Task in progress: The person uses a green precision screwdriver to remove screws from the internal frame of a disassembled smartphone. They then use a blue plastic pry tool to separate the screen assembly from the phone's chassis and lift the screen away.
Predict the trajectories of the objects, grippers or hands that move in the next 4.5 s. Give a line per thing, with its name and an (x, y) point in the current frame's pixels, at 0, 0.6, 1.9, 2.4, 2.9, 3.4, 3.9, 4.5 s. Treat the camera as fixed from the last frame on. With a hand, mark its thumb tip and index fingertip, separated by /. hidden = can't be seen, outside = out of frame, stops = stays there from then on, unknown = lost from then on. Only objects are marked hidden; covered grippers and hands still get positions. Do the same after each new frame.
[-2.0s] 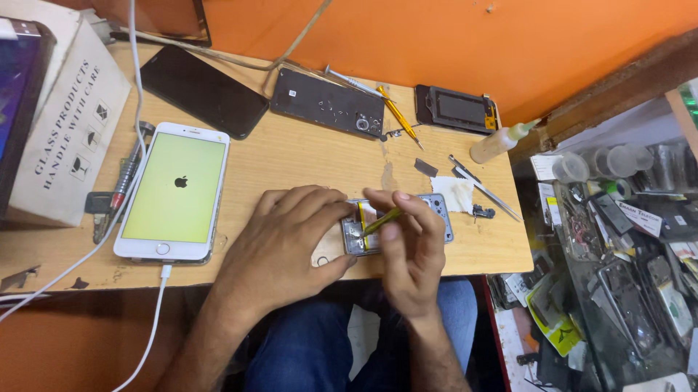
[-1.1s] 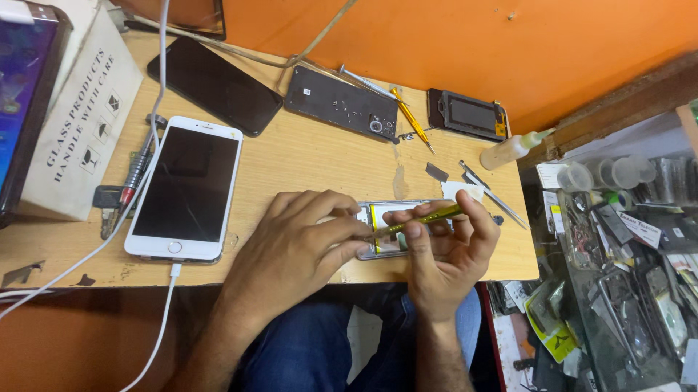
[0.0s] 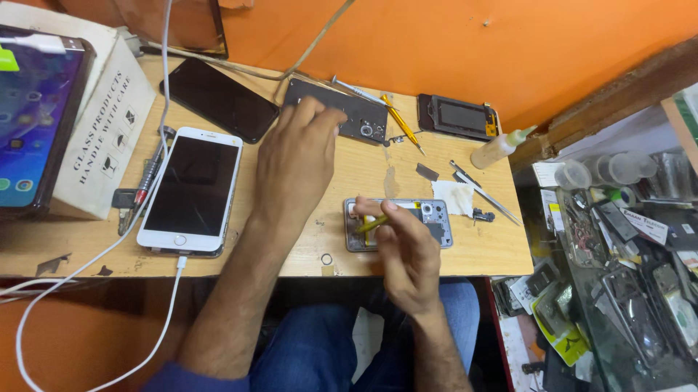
green precision screwdriver: (374, 223) (371, 213) (382, 209) (374, 217) (368, 222) (375, 213) (368, 211) (382, 206)
left hand: (337, 133)/(340, 123) (342, 254)/(341, 208) (354, 136)/(346, 137) (339, 189)/(347, 171) (355, 261)/(344, 202) (359, 258)/(340, 196) (352, 255)/(342, 196) (351, 255)/(341, 197)
right hand: (373, 234)/(385, 202) (377, 217)/(389, 194) (374, 217)/(402, 185) (368, 228)/(381, 195) (373, 229)/(387, 202) (382, 215)/(396, 189) (380, 211)/(381, 182) (369, 224)/(397, 180)

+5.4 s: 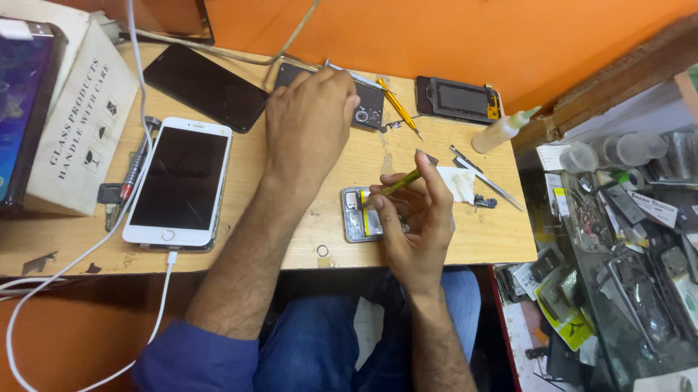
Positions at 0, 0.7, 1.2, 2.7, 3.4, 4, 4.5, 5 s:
green precision screwdriver: (396, 186) (376, 190) (367, 188) (413, 174) (374, 182) (352, 180) (351, 185) (355, 185)
left hand: (357, 99)/(346, 97) (342, 190)/(342, 164) (355, 241)/(347, 190) (342, 167)/(334, 163) (341, 147)/(342, 135) (351, 243)/(337, 181) stops
right hand: (378, 200)/(420, 158) (368, 204)/(392, 167) (372, 189)/(378, 160) (397, 179)/(458, 142) (367, 192)/(390, 148) (353, 178)/(344, 152) (361, 184)/(351, 158) (363, 180)/(358, 156)

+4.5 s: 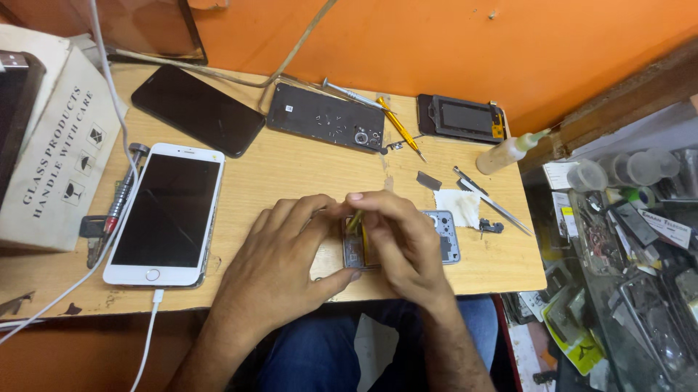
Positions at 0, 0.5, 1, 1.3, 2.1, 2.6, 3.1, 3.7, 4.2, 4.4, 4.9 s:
green precision screwdriver: (354, 220) (358, 219) (358, 214) (362, 214) (400, 184) (387, 189) (368, 194) (377, 194) (375, 188) (374, 185) (389, 186)
left hand: (354, 278)/(338, 212) (353, 279)/(340, 210) (353, 277)/(338, 211) (354, 278)/(338, 210) (340, 217)/(335, 212) (343, 137)/(344, 124) (352, 278)/(338, 210) (359, 279)/(338, 212) (359, 280)/(338, 213) (358, 280)/(336, 213) (353, 243)/(344, 213)
right hand: (365, 218)/(355, 194) (367, 212)/(361, 189) (365, 210)/(360, 183) (365, 217)/(367, 184) (382, 199)/(425, 148) (372, 204)/(401, 158) (367, 201)/(378, 165) (377, 190)/(378, 166) (371, 192)/(375, 164) (365, 199)/(376, 159) (376, 194)/(405, 152)

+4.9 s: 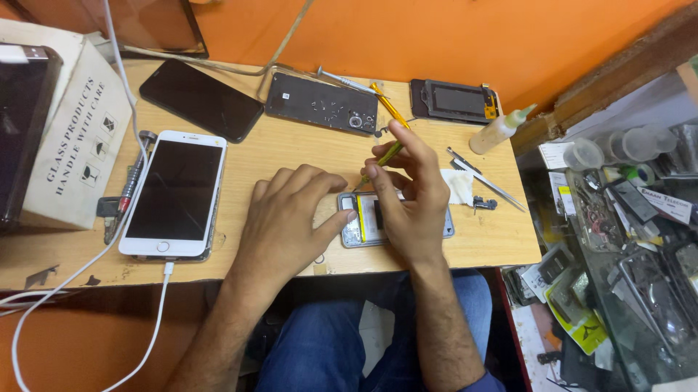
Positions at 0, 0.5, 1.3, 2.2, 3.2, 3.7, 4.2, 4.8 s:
green precision screwdriver: (383, 160) (384, 164) (397, 162) (353, 177) (362, 169) (369, 165) (423, 156) (499, 170)
left hand: (350, 218)/(340, 190) (348, 212)/(338, 190) (326, 118)/(319, 107) (353, 251)/(335, 199) (353, 252)/(336, 196) (351, 252)/(334, 197) (342, 182)/(333, 180) (329, 105)/(327, 99)
right hand: (370, 169)/(396, 124) (374, 170)/(406, 124) (387, 171)/(429, 125) (359, 181)/(351, 148) (352, 171)/(355, 132) (359, 174)/(381, 127) (412, 157)/(465, 125) (501, 169)/(588, 163)

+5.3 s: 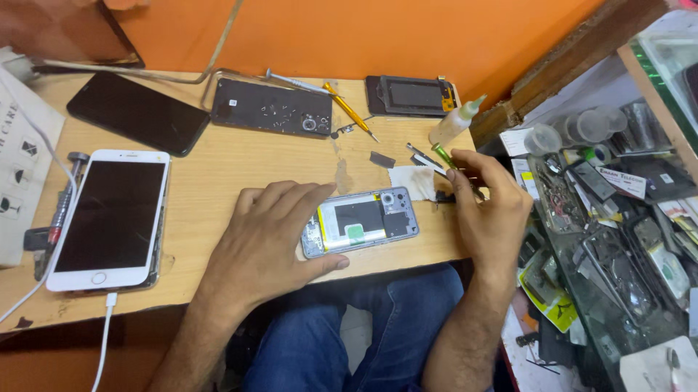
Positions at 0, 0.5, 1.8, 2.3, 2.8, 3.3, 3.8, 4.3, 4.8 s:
green precision screwdriver: (452, 164) (445, 160) (405, 167) stops
disassembled smartphone with exposed battery: (359, 221) (358, 223) (288, 198) (206, 218) (129, 237) (309, 215) (314, 231) stops
small blue plastic pry tool: hidden hidden hidden hidden hidden (465, 279) (385, 226) (380, 227) (374, 224)
left hand: (341, 263)/(326, 190) (337, 254)/(322, 208) (266, 227)/(251, 207) unknown
right hand: (454, 168)/(459, 152) (454, 159)/(454, 146) (538, 347)/(539, 340) (511, 163)/(511, 157) (646, 222)/(660, 222) (460, 289)/(460, 268) (390, 231)/(396, 213) (385, 232)/(390, 218) (380, 228)/(381, 217)

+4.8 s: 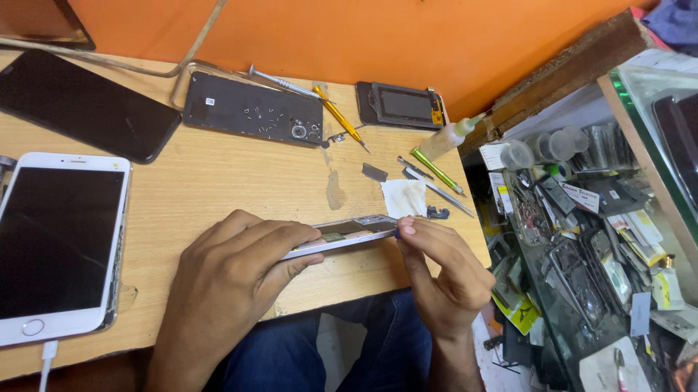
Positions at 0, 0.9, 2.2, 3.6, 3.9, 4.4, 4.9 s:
disassembled smartphone with exposed battery: (340, 235) (339, 233) (337, 234) (350, 238) (383, 263) (401, 297) (417, 297)
small blue plastic pry tool: (398, 233) (391, 232) (391, 228) (403, 238) (430, 217) (373, 268) (326, 235)
left hand: (316, 266)/(311, 239) (318, 265)/(316, 237) (315, 263)/(310, 237) (315, 266)/(313, 241) (348, 281)/(348, 255) (377, 285)/(370, 249) (339, 249)/(338, 233)
right hand: (402, 237)/(408, 226) (391, 232)/(399, 225) (392, 232)/(399, 226) (401, 241)/(428, 216) (435, 264)/(435, 224) (406, 281)/(396, 253) (422, 279)/(408, 259)

